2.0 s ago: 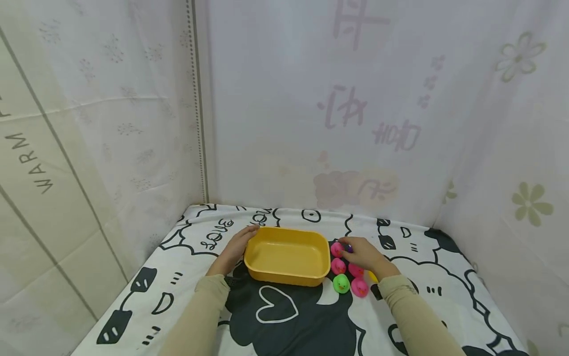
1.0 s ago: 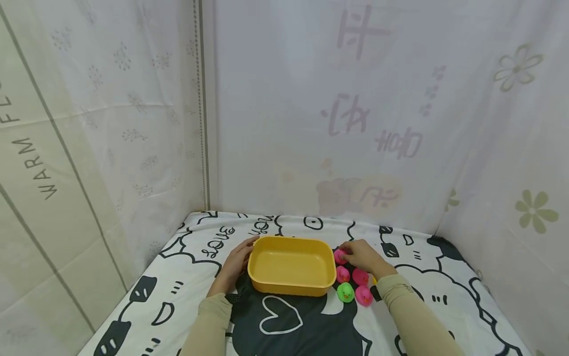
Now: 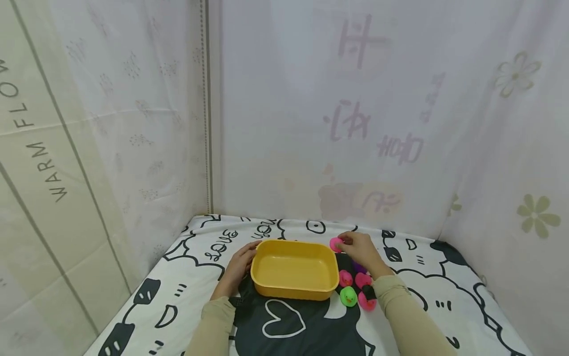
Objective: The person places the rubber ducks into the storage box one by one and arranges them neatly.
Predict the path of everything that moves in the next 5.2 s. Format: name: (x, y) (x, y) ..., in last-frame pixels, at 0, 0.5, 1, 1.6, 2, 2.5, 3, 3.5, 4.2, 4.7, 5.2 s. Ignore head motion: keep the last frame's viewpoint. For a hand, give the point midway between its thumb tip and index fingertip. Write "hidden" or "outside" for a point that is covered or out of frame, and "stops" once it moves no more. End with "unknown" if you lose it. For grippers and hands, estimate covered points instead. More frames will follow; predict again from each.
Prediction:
pink rubber duck: (336, 244) (326, 239) (308, 242) (288, 248) (278, 253) (270, 258) stops
right hand: (331, 242) (320, 239) (304, 241) (281, 247) (270, 250) (263, 255) (261, 259) (260, 258) (269, 251) (289, 246) (340, 247)

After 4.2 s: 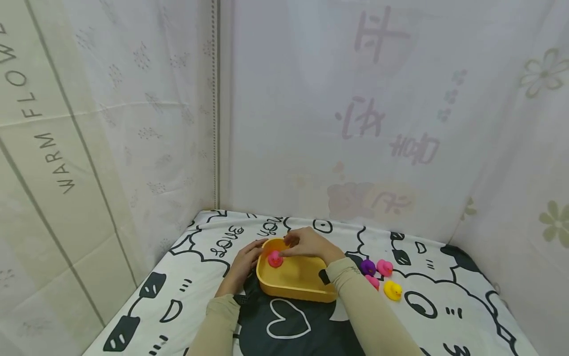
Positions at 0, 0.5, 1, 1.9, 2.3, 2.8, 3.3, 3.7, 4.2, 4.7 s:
right hand: (275, 250) (296, 245) (348, 248) (362, 269) (361, 269) (361, 268) (360, 268) (360, 268) (357, 263) (356, 261)

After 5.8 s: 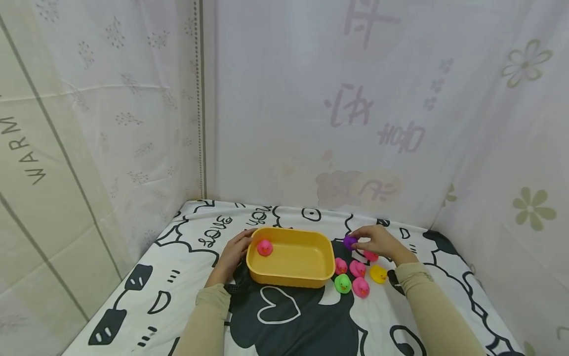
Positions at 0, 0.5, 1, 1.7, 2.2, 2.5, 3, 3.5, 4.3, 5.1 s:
purple rubber duck: (350, 241) (342, 234) (314, 230) (288, 243) (284, 251) stops
right hand: (345, 244) (336, 236) (308, 232) (282, 242) (277, 251) (274, 253) (272, 249) (271, 249) (277, 244) (290, 237)

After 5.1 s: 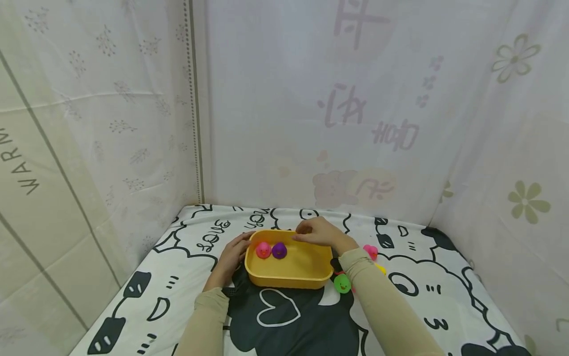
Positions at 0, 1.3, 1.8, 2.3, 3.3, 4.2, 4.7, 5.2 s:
pink rubber duck: (370, 252) (372, 252) (371, 252) (371, 251) (365, 246) (336, 232) (314, 235) (303, 241)
right hand: (287, 239) (368, 242) (367, 250) (368, 250) (361, 242) (330, 232) (306, 234) (294, 241)

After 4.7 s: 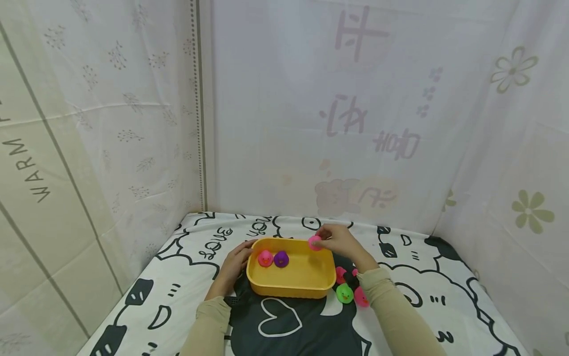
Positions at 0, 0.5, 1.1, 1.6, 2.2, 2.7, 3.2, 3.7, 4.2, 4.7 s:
pink rubber duck: (316, 243) (305, 250) (300, 256) stops
right hand: (308, 242) (295, 249) (290, 255) (290, 261) (290, 260) (289, 254) (291, 242) (300, 238) (322, 241) (339, 262)

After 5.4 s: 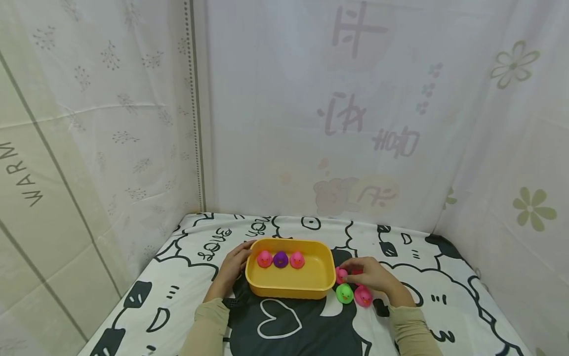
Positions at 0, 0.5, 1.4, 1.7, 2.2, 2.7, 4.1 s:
pink rubber duck: (341, 275) (341, 275) (342, 274) (341, 274) (341, 271) (340, 269) (338, 246)
right hand: (335, 277) (334, 276) (334, 275) (334, 274) (335, 272) (336, 271) (333, 247)

